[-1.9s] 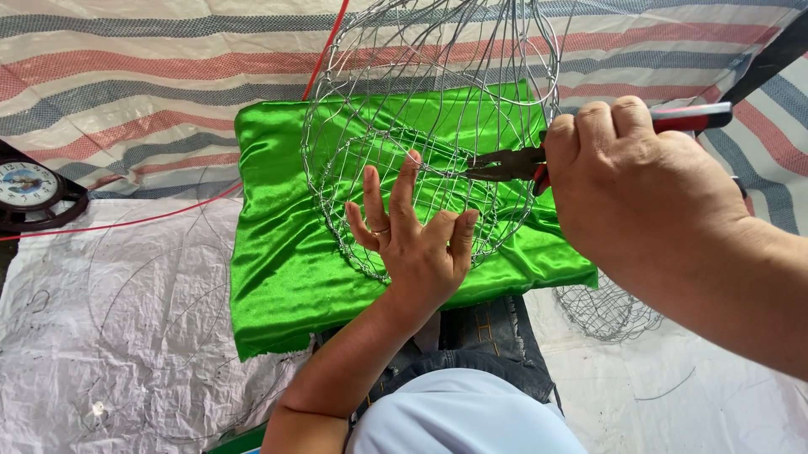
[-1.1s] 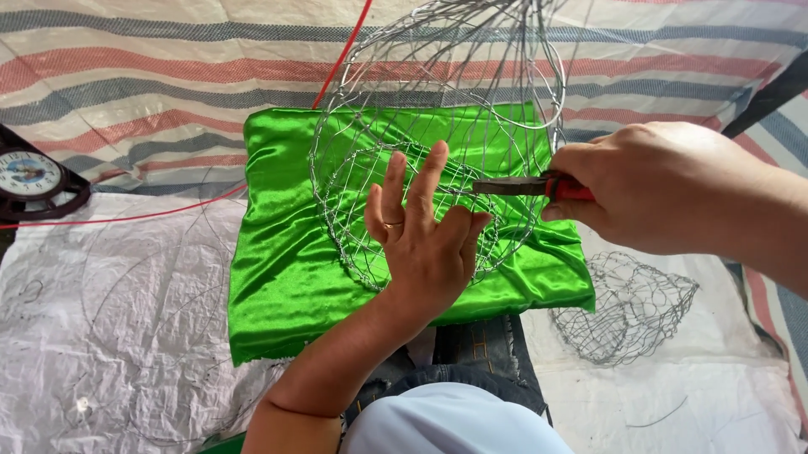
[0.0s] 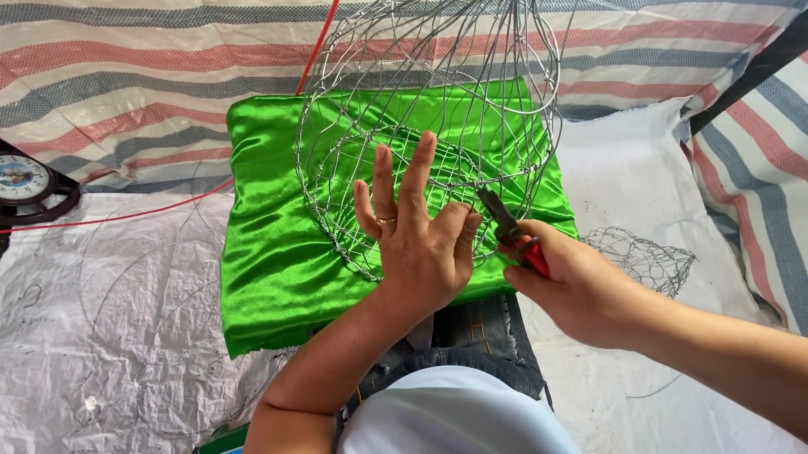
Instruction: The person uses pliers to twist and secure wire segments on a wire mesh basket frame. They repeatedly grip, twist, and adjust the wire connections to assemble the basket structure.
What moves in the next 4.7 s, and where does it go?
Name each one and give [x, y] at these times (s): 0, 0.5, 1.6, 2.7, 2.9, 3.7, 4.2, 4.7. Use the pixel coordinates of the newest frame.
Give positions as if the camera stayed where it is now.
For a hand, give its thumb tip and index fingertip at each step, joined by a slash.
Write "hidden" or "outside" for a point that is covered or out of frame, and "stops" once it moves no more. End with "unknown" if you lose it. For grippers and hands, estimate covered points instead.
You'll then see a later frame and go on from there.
red-handled pliers: [523, 246] [499, 245] [495, 242] [490, 249] [481, 248] [485, 244] stops
large wire basket frame: [429, 132] [423, 134] [414, 147] [414, 141] [417, 142] stops
left hand: [478, 212]/[464, 228] [471, 214]/[461, 234] [462, 211]/[449, 234] [464, 214]/[454, 237] [456, 213]/[450, 239] [451, 219]/[446, 246] [452, 216]/[448, 243] [458, 215]/[454, 240]
right hand: [506, 270]/[503, 248] [481, 261]/[484, 227] [485, 264]/[493, 267] [478, 285]/[484, 275] [469, 277]/[473, 272] [471, 260]/[486, 263] [477, 251]/[489, 262] [471, 265]/[478, 264]

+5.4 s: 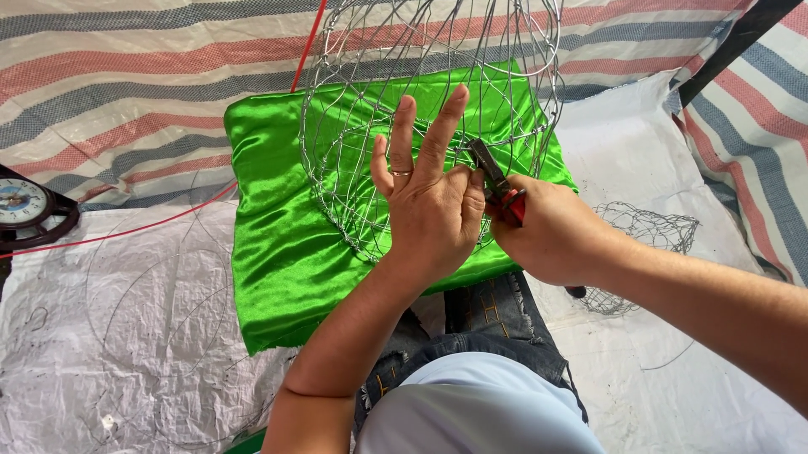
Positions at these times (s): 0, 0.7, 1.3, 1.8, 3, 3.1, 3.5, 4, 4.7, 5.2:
red-handled pliers: [510, 206] [535, 216] [522, 204] [519, 208] [529, 210] [524, 208] [517, 205] [516, 207] [523, 203] [520, 199]
right hand: [495, 218]/[516, 222] [503, 224]/[530, 237] [502, 223]/[522, 218] [497, 220]/[527, 230] [508, 225]/[532, 230] [505, 221]/[528, 225] [496, 215]/[526, 229] [493, 217]/[525, 233] [497, 213]/[523, 225] [498, 211]/[517, 219]

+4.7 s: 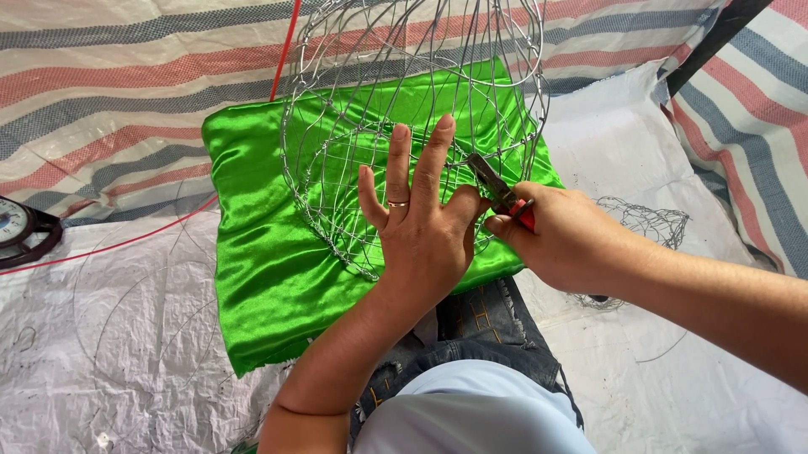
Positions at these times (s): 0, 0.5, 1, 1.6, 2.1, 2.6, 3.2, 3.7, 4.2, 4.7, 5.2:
red-handled pliers: [518, 209] [514, 206] [514, 208] [512, 215] [511, 212] [512, 212] [510, 210] [510, 209] [513, 206] [514, 203] [578, 173]
right hand: [491, 221]/[518, 232] [492, 219]/[512, 226] [491, 229]/[518, 230] [492, 227]/[515, 231] [486, 223]/[518, 235] [489, 223]/[515, 232] [488, 219]/[519, 232] [492, 219]/[517, 229] [493, 227]/[513, 223] [492, 230]/[517, 226] [544, 189]/[524, 181]

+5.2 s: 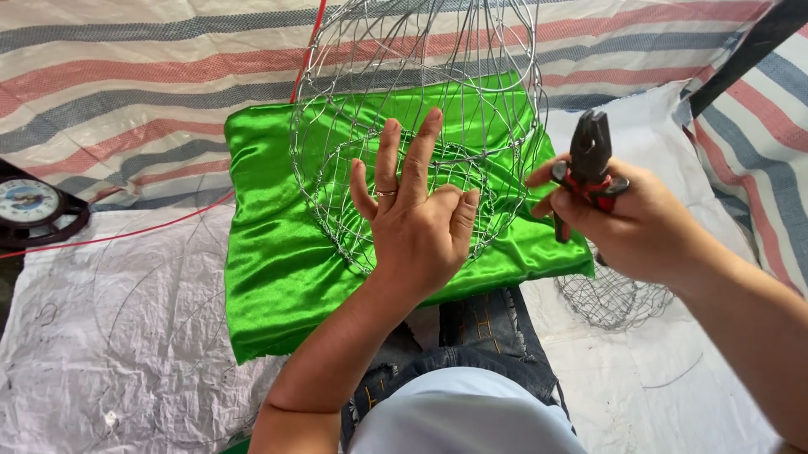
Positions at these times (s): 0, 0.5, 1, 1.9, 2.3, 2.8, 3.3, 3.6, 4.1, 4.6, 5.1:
red-handled pliers: [586, 187] [513, 177] [509, 180] [518, 175] [516, 171] [512, 174] [500, 169] [490, 162] [484, 165] [563, 209] [573, 244]
left hand: [476, 193]/[460, 219] [466, 185]/[442, 222] [448, 178]/[445, 194] [472, 199]/[443, 205] [472, 202]/[448, 206] [479, 214]/[446, 221] [482, 216]/[441, 233] [473, 206]/[442, 238] [468, 206]/[443, 238] [470, 213]/[450, 213] [449, 218]/[448, 189]
right hand: [551, 200]/[532, 191] [490, 182]/[474, 142] [502, 180]/[477, 152] [495, 174]/[482, 148] [491, 172]/[483, 143] [492, 175]/[482, 145] [462, 183]/[483, 144] [451, 183]/[490, 146] [441, 180]/[492, 147] [527, 200]/[537, 166] [544, 242]/[548, 222]

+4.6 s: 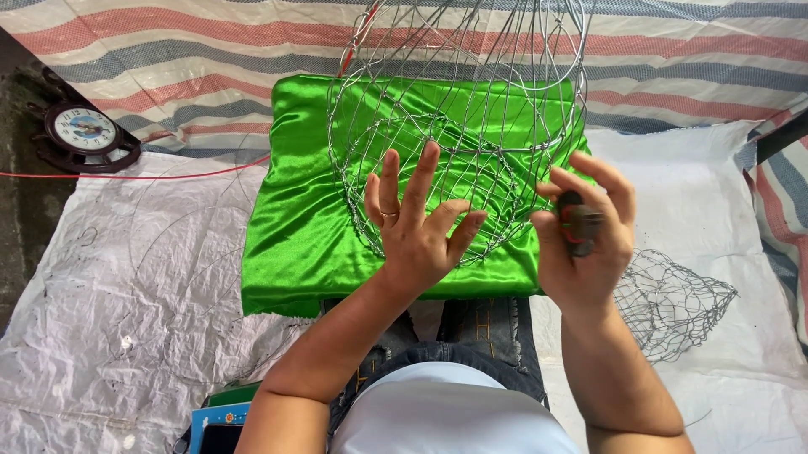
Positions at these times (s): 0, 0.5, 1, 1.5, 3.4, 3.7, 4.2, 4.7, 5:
red-handled pliers: [577, 223] [586, 264] [562, 271] [499, 323] [550, 212] [548, 211] [581, 230] stops
large wire basket frame: [454, 120] [449, 130] [454, 127] [453, 123] hidden [477, 106] [482, 116] [466, 121] [460, 121]
left hand: [484, 212]/[466, 209] [462, 213]/[467, 184] [463, 233]/[463, 195] [427, 201]/[394, 152] unknown
right hand: [543, 208]/[560, 176] [557, 256]/[566, 237] [532, 265]/[537, 248] [487, 316]/[475, 307] [532, 216]/[550, 209] [530, 213]/[553, 193] [544, 149]/[541, 134] [543, 152]/[543, 140] [590, 131]/[578, 104]

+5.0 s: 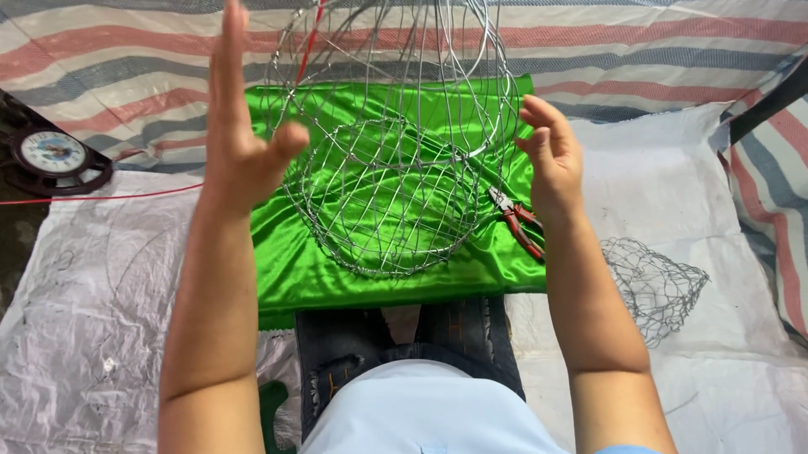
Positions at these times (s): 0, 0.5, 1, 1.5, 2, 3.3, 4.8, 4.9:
large wire basket frame: [394, 132] [380, 144] [349, 123] [349, 131] [344, 132] [341, 134] stops
left hand: [306, 139]/[239, 20] [276, 125]/[234, 56] [239, 20]/[228, 43] [208, 84]/[189, 43] [353, 143]/[349, 127] [361, 110]/[344, 149] [357, 162]/[300, 75] [336, 163]/[292, 84]
right hand: [536, 131]/[526, 104] [501, 120]/[499, 96] [446, 116]/[461, 82] [435, 149]/[449, 119] [440, 146]/[448, 119] [390, 147]/[428, 88] [377, 146]/[388, 143] [383, 147]/[394, 117]

